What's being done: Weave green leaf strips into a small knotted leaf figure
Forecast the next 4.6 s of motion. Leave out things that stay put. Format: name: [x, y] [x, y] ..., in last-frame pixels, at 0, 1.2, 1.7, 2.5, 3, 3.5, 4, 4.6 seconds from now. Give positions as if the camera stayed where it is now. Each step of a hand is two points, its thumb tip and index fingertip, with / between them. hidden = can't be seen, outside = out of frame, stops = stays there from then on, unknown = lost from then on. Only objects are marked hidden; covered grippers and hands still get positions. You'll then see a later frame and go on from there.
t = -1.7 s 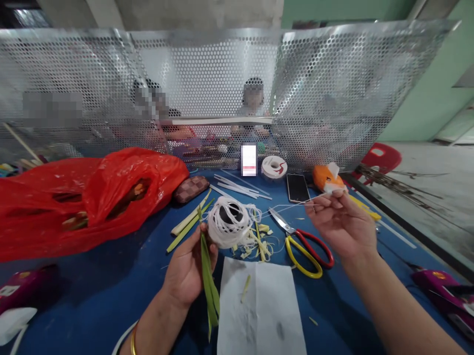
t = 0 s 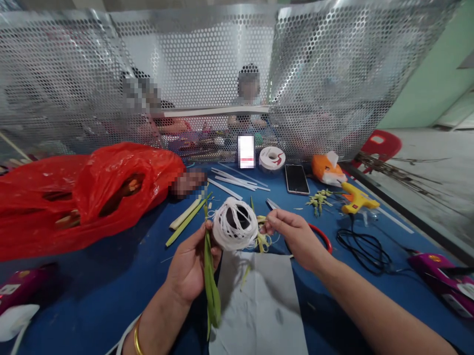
green leaf strip bundle: [210, 274] [209, 268] [212, 262] [215, 266] [202, 273] [191, 251] [182, 244] [209, 216]
spool of white string: [235, 224] [229, 217] [230, 214] [241, 231] [227, 223] [220, 231] [208, 224] [210, 208]
left hand: [208, 230]/[208, 224] [203, 228]/[203, 221] [202, 226]/[203, 219] [223, 229]/[222, 233] [201, 224]/[201, 217] [207, 225]/[203, 227] [204, 227]/[201, 234] [208, 219]/[210, 225]
right hand: [265, 217]/[269, 231] [259, 236]/[262, 249] [268, 235]/[269, 246] [301, 204]/[304, 214] [298, 199]/[304, 202] [297, 194]/[299, 203] [334, 179]/[339, 183] [343, 218]/[321, 203]

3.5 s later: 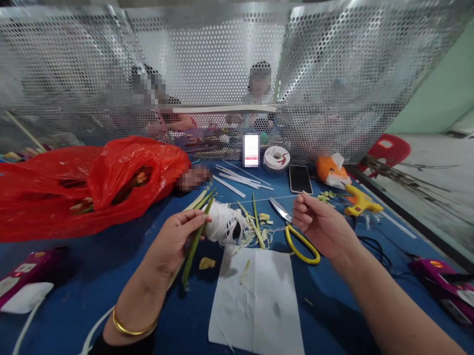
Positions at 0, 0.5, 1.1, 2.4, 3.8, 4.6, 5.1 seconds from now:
green leaf strip bundle: [196, 242] [187, 234] [212, 210] [138, 253] [192, 309] [185, 312] [182, 313]
spool of white string: [224, 224] [212, 217] [214, 202] [212, 206] stops
red and yellow scissors: [295, 230] [295, 230] [295, 230] [295, 230] [298, 230] [281, 236] [266, 241]
left hand: [212, 218]/[207, 219] [208, 220]/[205, 226] [212, 213]/[213, 219] [194, 222]/[198, 228] [202, 254]/[207, 257] [199, 255]/[199, 262] [196, 257]/[196, 263]
right hand: [300, 192]/[302, 202] [338, 179]/[343, 183] [345, 215]/[325, 201] [308, 246]/[295, 248] [313, 247]/[307, 242] unknown

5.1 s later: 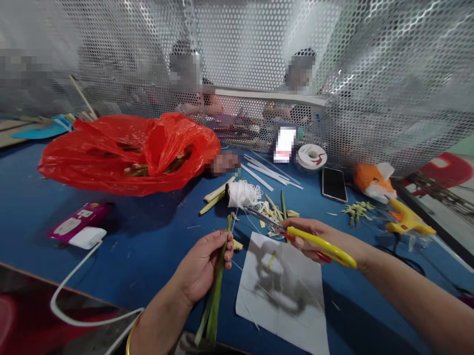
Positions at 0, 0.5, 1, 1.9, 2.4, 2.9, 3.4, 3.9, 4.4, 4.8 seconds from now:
green leaf strip bundle: [218, 279] [218, 275] [217, 275] [237, 270] [237, 275] [236, 274] [221, 222] [220, 204] [220, 208] [249, 234]
spool of white string: [243, 194] [243, 194] [243, 194] [243, 194] [243, 194] [243, 194] [243, 194] [243, 194] [241, 180] [254, 170]
red and yellow scissors: [300, 235] [280, 228] [286, 233] outside [346, 345] [346, 336] [341, 242] [333, 248] [352, 243] [368, 238]
left hand: [233, 234]/[229, 239] [234, 236]/[231, 242] [232, 233]/[229, 239] [239, 218]/[241, 226] [243, 224]/[240, 229] [240, 224]/[239, 229] [213, 177]/[220, 174] [215, 167]/[218, 163] [221, 172]/[224, 169] [265, 194]/[267, 197]
right hand: [288, 240]/[277, 232] [269, 230]/[267, 232] [282, 239]/[267, 232] [356, 324]/outside [314, 290]/[271, 314] [308, 289]/[274, 303] [325, 243]/[326, 232] [305, 229]/[303, 217] [244, 192]/[245, 176] [277, 192]/[273, 187]

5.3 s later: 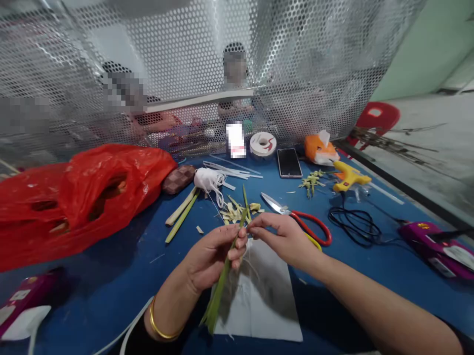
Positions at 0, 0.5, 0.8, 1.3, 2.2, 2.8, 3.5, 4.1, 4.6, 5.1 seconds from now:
green leaf strip bundle: [225, 271] [231, 266] [230, 264] [229, 264] [226, 265] [244, 239] [255, 240] [240, 226] [244, 229] [236, 240]
white paper sheet: [259, 293] [259, 293] [259, 293] [259, 293] [259, 293] [259, 293] [229, 304] [225, 281] [230, 301] [239, 303]
left hand: [245, 230]/[244, 238] [249, 230]/[248, 236] [249, 227]/[247, 234] [246, 225]/[245, 229] [245, 224]/[244, 225] [252, 236]/[255, 241] [258, 241]/[258, 250] [242, 227]/[246, 229] [244, 230]/[251, 232] [244, 236]/[254, 239]
right hand: [250, 228]/[248, 235] [251, 229]/[253, 238] [253, 219]/[259, 228] [260, 215]/[265, 223] [260, 214]/[264, 223] [260, 223]/[260, 230] [249, 226]/[258, 235] [253, 232]/[253, 238] [258, 237]/[253, 243] [255, 237]/[251, 241]

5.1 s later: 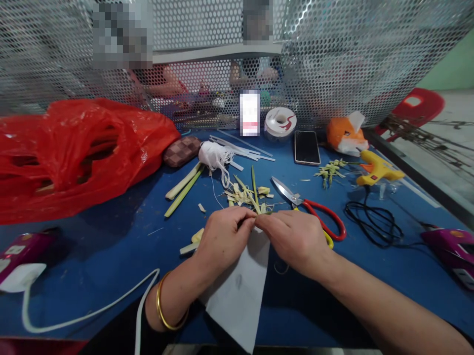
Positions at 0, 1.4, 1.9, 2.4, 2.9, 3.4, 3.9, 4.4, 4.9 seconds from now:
green leaf strip bundle: [241, 223] [248, 212] [250, 211] [249, 211] [247, 223] [254, 214] [248, 214] [251, 214] [251, 222]
left hand: [250, 220]/[260, 225] [253, 213]/[264, 213] [252, 215]/[259, 214] [250, 213]/[258, 212] [254, 223]/[258, 230] [253, 215]/[259, 218] [251, 213]/[260, 214] [249, 215]/[258, 221] [255, 223]/[261, 227]
right hand: [264, 223]/[257, 226] [267, 211]/[265, 229] [266, 218]/[266, 237] [263, 230]/[263, 247] [267, 220]/[268, 236] [260, 209]/[267, 223] [262, 221]/[263, 238] [261, 227]/[261, 245] [269, 210]/[273, 225]

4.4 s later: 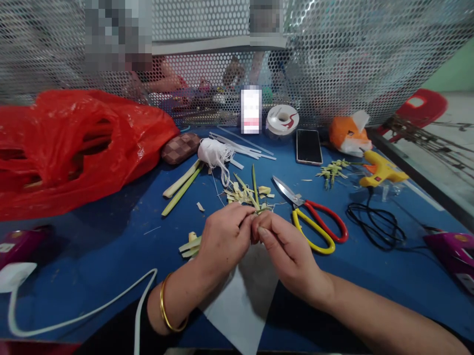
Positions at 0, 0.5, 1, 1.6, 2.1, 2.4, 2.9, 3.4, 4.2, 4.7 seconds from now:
green leaf strip bundle: [252, 214] [251, 223] [261, 232] [243, 207] [227, 228] [225, 235] [231, 242] [236, 245] [235, 247] [232, 244]
left hand: [249, 215]/[258, 222] [255, 223]/[262, 228] [265, 233]/[270, 239] [250, 209]/[251, 212] [242, 201]/[244, 203] [240, 200]/[248, 199] [252, 207]/[255, 207] [260, 212]/[262, 214] [256, 208]/[256, 210] [255, 206]/[248, 202]
right hand: [262, 229]/[262, 247] [270, 211]/[274, 227] [264, 205]/[271, 219] [256, 229]/[259, 242] [256, 225]/[264, 239] [267, 209]/[262, 205] [250, 222]/[254, 238] [243, 234]/[250, 243] [243, 230]/[254, 242] [258, 223]/[267, 234]

